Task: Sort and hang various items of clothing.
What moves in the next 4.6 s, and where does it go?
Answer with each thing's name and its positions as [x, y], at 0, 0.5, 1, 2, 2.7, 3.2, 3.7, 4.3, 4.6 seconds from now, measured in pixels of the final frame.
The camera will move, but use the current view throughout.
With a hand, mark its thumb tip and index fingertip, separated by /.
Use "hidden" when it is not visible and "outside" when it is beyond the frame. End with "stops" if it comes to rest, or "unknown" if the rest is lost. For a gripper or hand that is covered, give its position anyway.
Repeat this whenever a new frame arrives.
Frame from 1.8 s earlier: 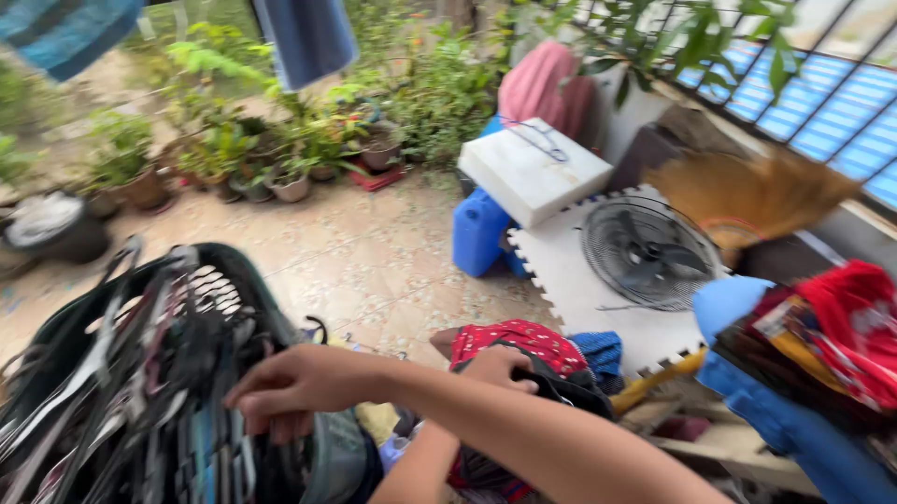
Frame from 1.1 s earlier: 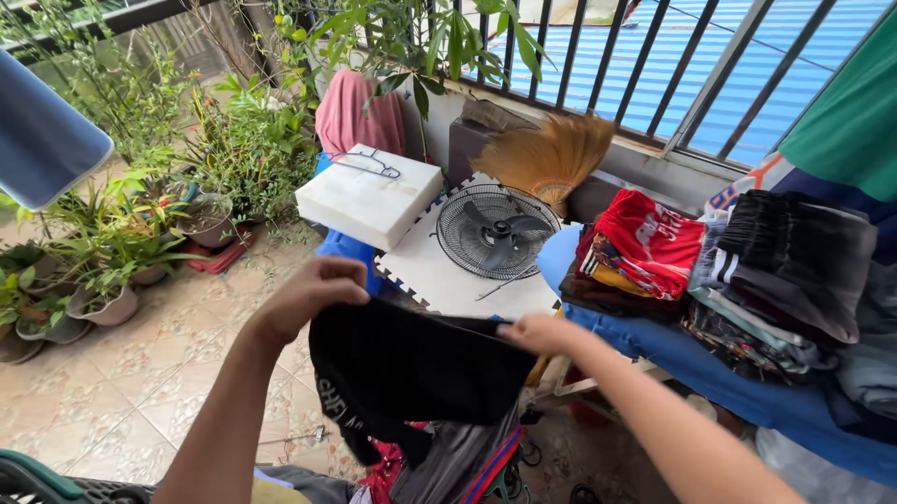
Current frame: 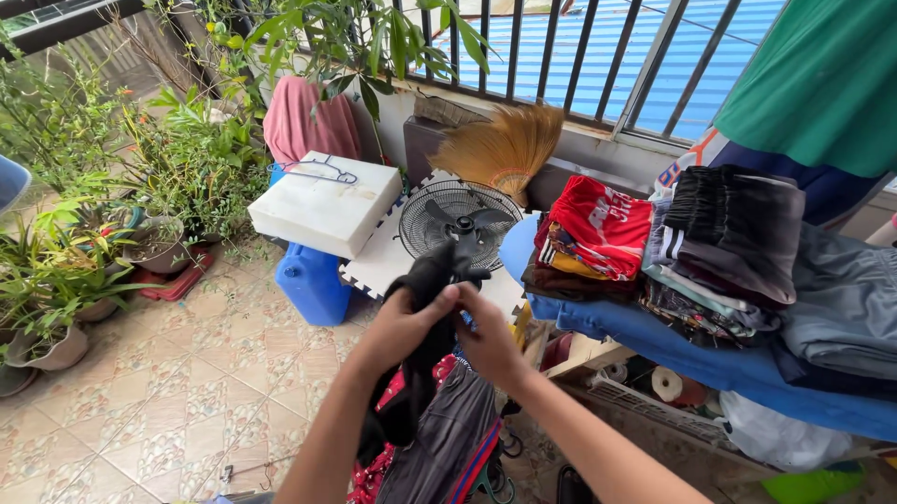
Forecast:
black shorts: [423, 329] [450, 355] [431, 334] [458, 359] [459, 328] [476, 329] [446, 331] [443, 314] [458, 348]
left hand: [451, 293]/[452, 296] [433, 287]/[439, 308] [422, 272]/[420, 287] [430, 261]/[427, 299] [367, 331]/[364, 319] [360, 344]/[364, 313] [407, 248]/[425, 253] [442, 269]/[460, 258] [448, 289]/[453, 269]
right hand: [445, 311]/[444, 295] [445, 372]/[438, 370] [466, 355]/[449, 335] [481, 322]/[479, 312] [592, 258]/[591, 240] [588, 254]/[548, 265] [487, 351]/[503, 330] [433, 319]/[423, 300] [437, 327]/[431, 314]

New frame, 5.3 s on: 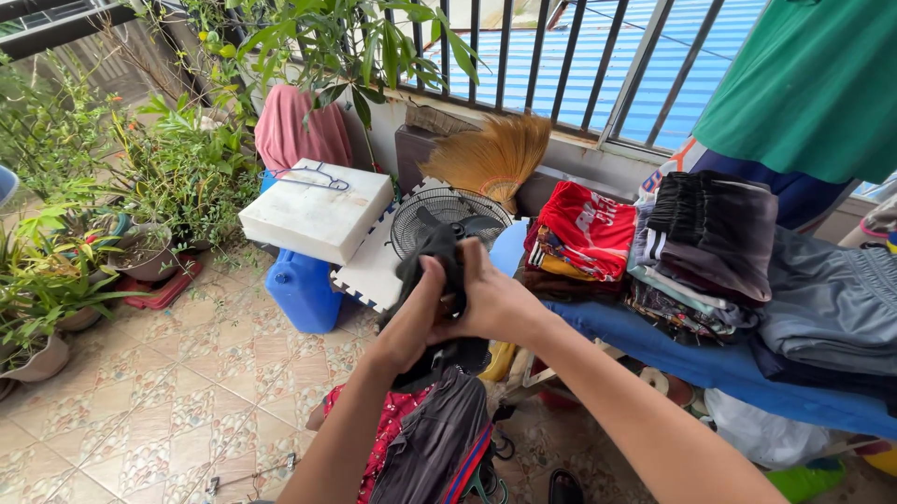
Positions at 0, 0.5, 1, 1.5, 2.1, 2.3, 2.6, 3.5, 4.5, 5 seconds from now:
black shorts: [435, 287] [439, 308] [443, 323] [456, 304] [433, 323] [430, 361] [426, 327] [539, 304] [733, 228] [725, 216]
left hand: [425, 261]/[463, 260] [336, 305]/[325, 291] [333, 292]/[322, 273] [358, 249]/[351, 245] [414, 306]/[387, 253] [400, 314]/[398, 301] [391, 350]/[391, 315] [512, 213]/[511, 210] [689, 218]/[683, 234] [680, 215]/[690, 192]
right hand: [435, 326]/[454, 258] [576, 242]/[568, 233] [563, 285]/[595, 268] [561, 213]/[566, 216] [467, 289]/[473, 255] [479, 308]/[464, 281] [484, 321]/[453, 290] [634, 241]/[625, 217] [826, 227]/[803, 232] [793, 237]/[785, 204]

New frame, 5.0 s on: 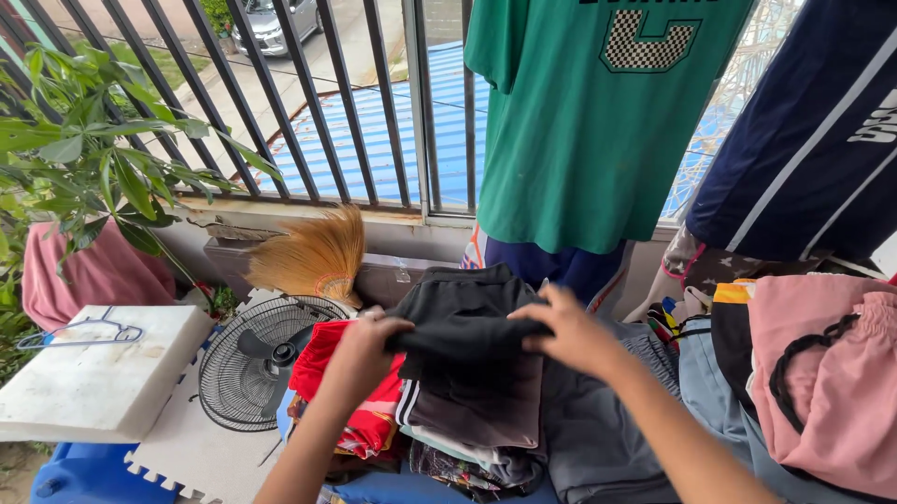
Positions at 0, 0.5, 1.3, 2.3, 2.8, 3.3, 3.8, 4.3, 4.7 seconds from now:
black shorts: [467, 329] [465, 297] [490, 356] [421, 357] [421, 357] [421, 357] hidden hidden hidden
left hand: [401, 350]/[408, 320] [463, 371]/[479, 352] [475, 326]/[465, 294] outside outside outside outside unknown
right hand: [525, 350]/[512, 311] [536, 257]/[506, 242] [476, 318]/[483, 286] outside outside outside outside unknown

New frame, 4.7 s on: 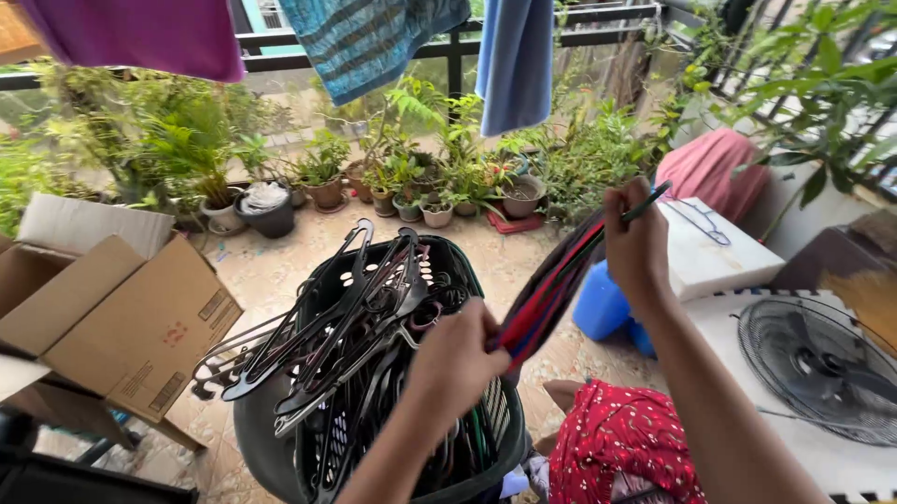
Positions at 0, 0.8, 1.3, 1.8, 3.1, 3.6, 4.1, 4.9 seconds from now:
gray briefs with red waistband: [547, 297] [416, 189] [144, 231] [287, 299] [469, 361] [468, 358] [495, 317] [610, 243]
dark green hanger: [603, 235] [704, 330] [323, 323] [351, 317] [344, 335] [341, 353] [323, 344] [323, 344]
left hand: [506, 356]/[492, 337] [324, 129]/[359, 118] [71, 155]/[73, 118] [233, 205]/[274, 204] [381, 371]/[349, 344] [362, 404]/[320, 353] [340, 337]/[318, 351] [555, 251]/[536, 216]
right hand: [607, 191]/[621, 208] [769, 230]/[739, 255] [417, 279]/[407, 280] [426, 337]/[442, 333] [425, 323]/[445, 303] [410, 324]/[424, 303] [449, 263]/[465, 252] [680, 161]/[704, 143]

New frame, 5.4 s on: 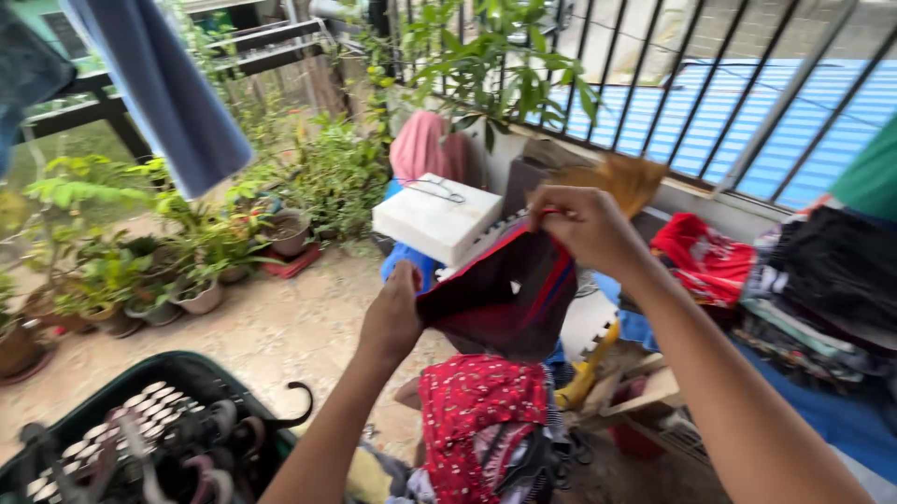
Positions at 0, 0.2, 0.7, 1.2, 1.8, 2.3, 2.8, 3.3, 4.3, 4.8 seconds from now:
gray briefs with red waistband: [502, 294] [520, 324] [610, 332] [714, 309] outside outside outside hidden hidden hidden
left hand: [420, 290]/[413, 276] [435, 301]/[439, 290] [537, 333]/[551, 336] [610, 290]/[601, 282] outside outside outside unknown
right hand: [545, 222]/[536, 222] [621, 262]/[603, 268] [678, 323]/[681, 296] [826, 312]/[800, 277] [883, 328]/outside outside unknown

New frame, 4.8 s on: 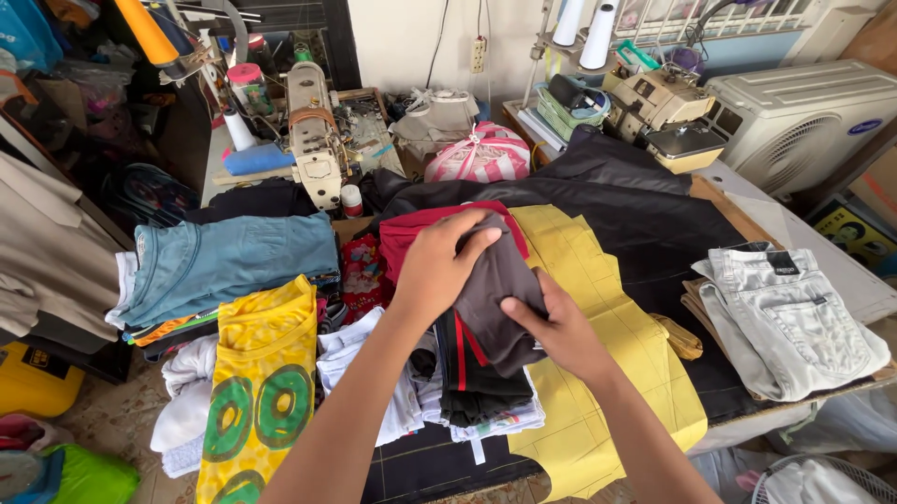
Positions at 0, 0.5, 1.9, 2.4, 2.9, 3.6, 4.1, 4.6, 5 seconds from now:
gray briefs with red waistband: [498, 294] [485, 347] hidden hidden hidden hidden hidden hidden hidden
left hand: [497, 234]/[482, 215] [489, 293]/[478, 285] unknown
right hand: [502, 306]/[505, 287] [506, 363]/[530, 349] outside outside outside outside unknown

